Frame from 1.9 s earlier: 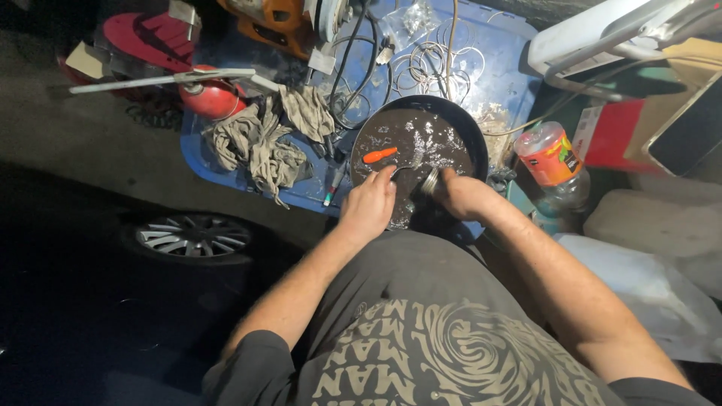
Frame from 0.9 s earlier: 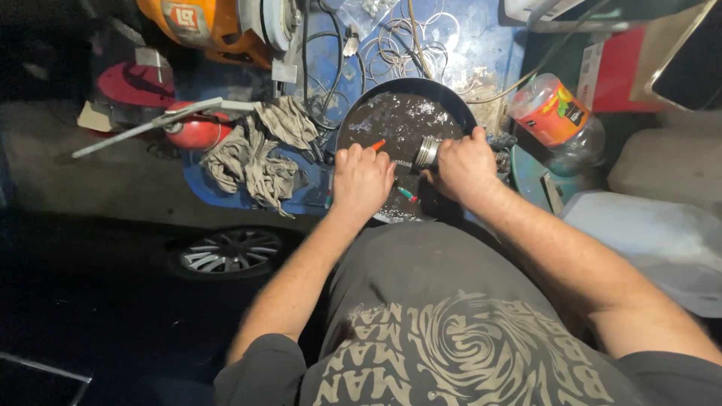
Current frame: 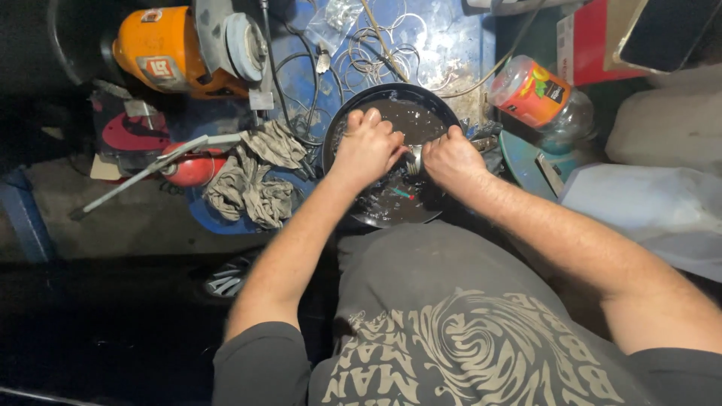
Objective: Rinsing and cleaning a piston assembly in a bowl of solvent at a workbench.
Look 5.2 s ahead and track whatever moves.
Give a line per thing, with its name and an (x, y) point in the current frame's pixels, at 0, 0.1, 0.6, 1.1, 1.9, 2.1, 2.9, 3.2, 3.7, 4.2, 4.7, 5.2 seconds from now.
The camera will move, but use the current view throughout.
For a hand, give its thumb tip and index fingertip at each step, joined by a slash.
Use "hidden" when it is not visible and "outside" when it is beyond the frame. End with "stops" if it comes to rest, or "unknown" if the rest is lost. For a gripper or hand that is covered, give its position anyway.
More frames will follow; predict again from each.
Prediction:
left hand: (403, 150)/(392, 145) (413, 163)/(402, 160) (411, 137)/(401, 145) (416, 139)/(405, 145) (411, 133)/(400, 135) (407, 144)/(396, 147) (408, 133)/(395, 135) (408, 133)/(397, 134) (416, 134)/(404, 133) (416, 139)/(406, 141) (419, 133)/(410, 136) (419, 127)/(403, 125)

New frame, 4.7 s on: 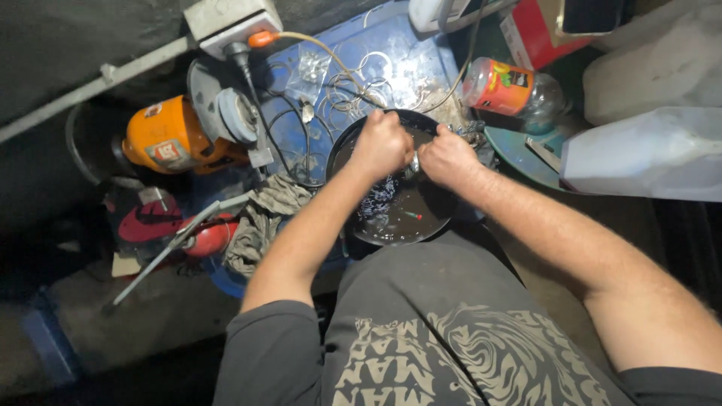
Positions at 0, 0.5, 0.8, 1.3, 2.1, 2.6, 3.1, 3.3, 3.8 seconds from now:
thin grey cleaning brush: hidden hidden (383, 114) (380, 116) (368, 103) (364, 115) (359, 128) (366, 129) (382, 133)
left hand: (412, 146)/(404, 151) (410, 141)/(395, 144) (420, 160)/(407, 160) (419, 162)/(404, 163) (409, 144)/(396, 144) (386, 189)/(380, 195) (406, 153)/(398, 156) (407, 148)/(400, 150) (417, 165)/(417, 161)

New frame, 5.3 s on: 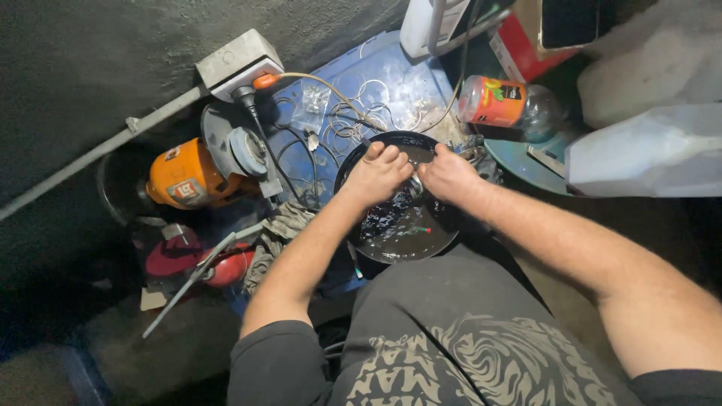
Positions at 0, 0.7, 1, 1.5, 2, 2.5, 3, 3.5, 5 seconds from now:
metal piston assembly: (416, 182) (415, 195) (416, 197) (412, 196) (391, 215) (364, 229) (377, 219) (390, 211) (387, 182)
dirty grey rag: (291, 222) (291, 222) (291, 222) (291, 222) (289, 220) (293, 242) (313, 248) (293, 220) (293, 220)
left hand: (404, 169)/(405, 172) (385, 209)/(381, 213) (385, 200)/(374, 197) (368, 211)/(367, 205) (295, 227)/(297, 230) (318, 221)/(308, 222) (346, 210)/(343, 217) (355, 223)/(348, 220) (365, 206)/(361, 197)
right hand: (430, 176)/(431, 175) (422, 214)/(434, 184) (417, 215)/(436, 186) (413, 215)/(435, 184) (388, 236)/(417, 206) (361, 252)/(391, 215) (371, 241)/(397, 205) (384, 231)/(413, 201) (385, 202)/(407, 178)

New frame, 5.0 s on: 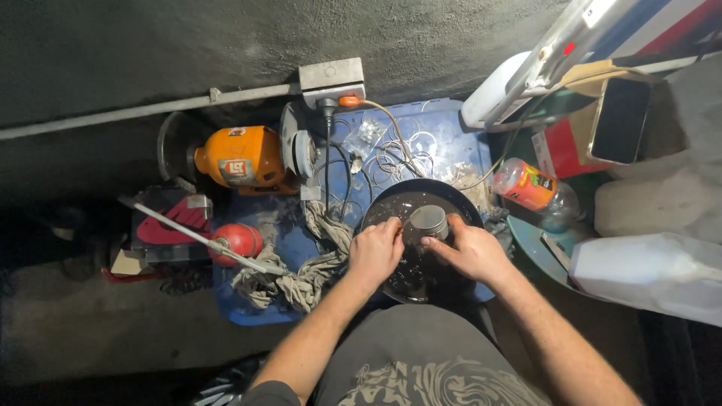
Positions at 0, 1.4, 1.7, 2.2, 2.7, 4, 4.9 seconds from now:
metal piston assembly: (429, 222) (431, 221) (434, 231) (429, 241) (435, 253) (432, 245) (430, 243)
orange-handled screwdriver: (399, 230) hidden (404, 240) (401, 233) (386, 227) (349, 245) (349, 245)
left hand: (399, 238)/(397, 229) (383, 299)/(379, 285) (406, 237)/(399, 236) (407, 225)/(404, 236) (384, 221)/(391, 224) (438, 269)/(431, 223) (422, 256)/(423, 220)
right hand: (425, 239)/(445, 225) (427, 238)/(445, 226) (430, 249)/(455, 234) (430, 260)/(449, 239) (434, 272)/(456, 253) (436, 266)/(445, 235) (436, 267)/(441, 259)

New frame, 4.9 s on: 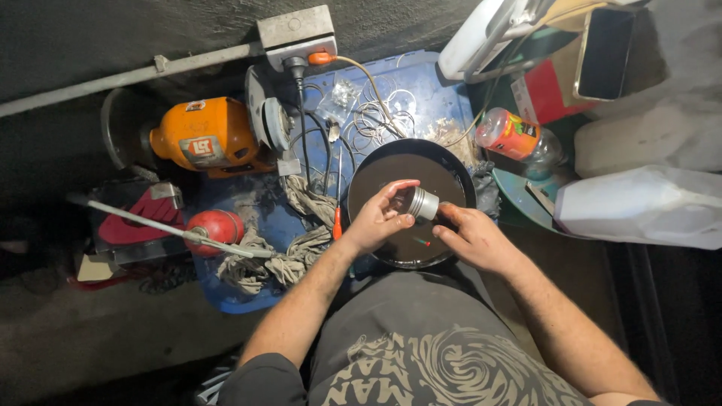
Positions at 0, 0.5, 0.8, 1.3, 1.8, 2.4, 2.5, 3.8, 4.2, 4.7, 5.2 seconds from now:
metal piston assembly: (423, 205) (430, 211) (429, 211) (439, 209) (436, 209) (439, 212) (438, 214) (426, 211) (421, 200) (411, 190) (413, 189)
small teal screwdriver with red cap: (422, 240) (422, 240) (421, 241) (421, 242) (404, 230) hidden hidden hidden hidden (394, 203) (397, 196)
left hand: (416, 219)/(414, 182) (421, 229)/(424, 192) (414, 219)/(420, 196) (415, 231)/(415, 234) (405, 243)/(406, 218) (401, 246)/(400, 249) (402, 245)/(401, 246) (414, 255)/(411, 248) (404, 233)/(397, 229) (387, 219)/(388, 206) (391, 212)/(395, 196)
right hand: (432, 228)/(436, 220) (436, 219)/(448, 231) (434, 214)/(438, 205) (445, 212)/(455, 204) (441, 213)/(453, 205) (439, 220)/(453, 212) (442, 219)/(454, 212) (430, 214)/(440, 204) (421, 215)/(440, 192) (421, 201)/(434, 178) (410, 197)/(430, 184)

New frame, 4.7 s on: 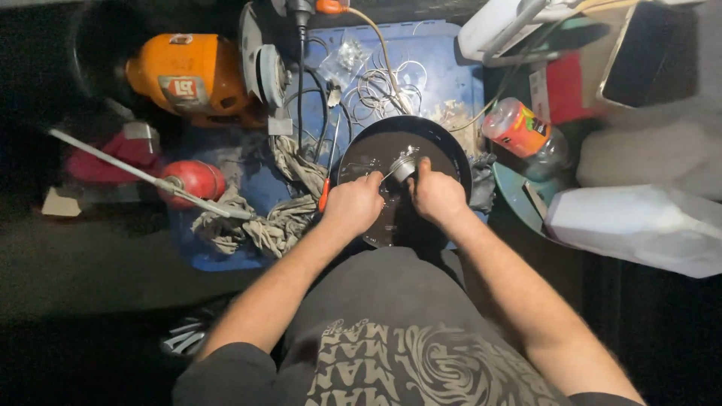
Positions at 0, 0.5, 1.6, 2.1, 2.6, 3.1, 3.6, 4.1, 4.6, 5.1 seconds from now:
metal piston assembly: (403, 169) (405, 169) (403, 179) (403, 178) (404, 180) (413, 177) (424, 180) stops
small teal screwdriver with red cap: (382, 180) (386, 171) hidden hidden hidden (369, 205) (405, 188) stops
thin metal piston ring: hidden hidden hidden hidden hidden hidden hidden (416, 64) (365, 154) (353, 179)
left hand: (372, 196)/(375, 182) (377, 189)/(384, 173) (366, 144)/(372, 152) (362, 129)/(372, 134) (348, 124)/(337, 105) (384, 161)/(386, 157) (386, 178)/(387, 172) (411, 87)/(417, 86) (361, 166)/(360, 171) (388, 211)/(390, 193)
right hand: (411, 182)/(428, 160) (400, 176)/(423, 165) (402, 187)/(425, 177) (401, 187)/(425, 177) (398, 187)/(426, 175) (410, 189)/(438, 174) (420, 190)/(447, 178) (419, 192)/(444, 180) (422, 195)/(445, 181) (421, 186)/(438, 187)

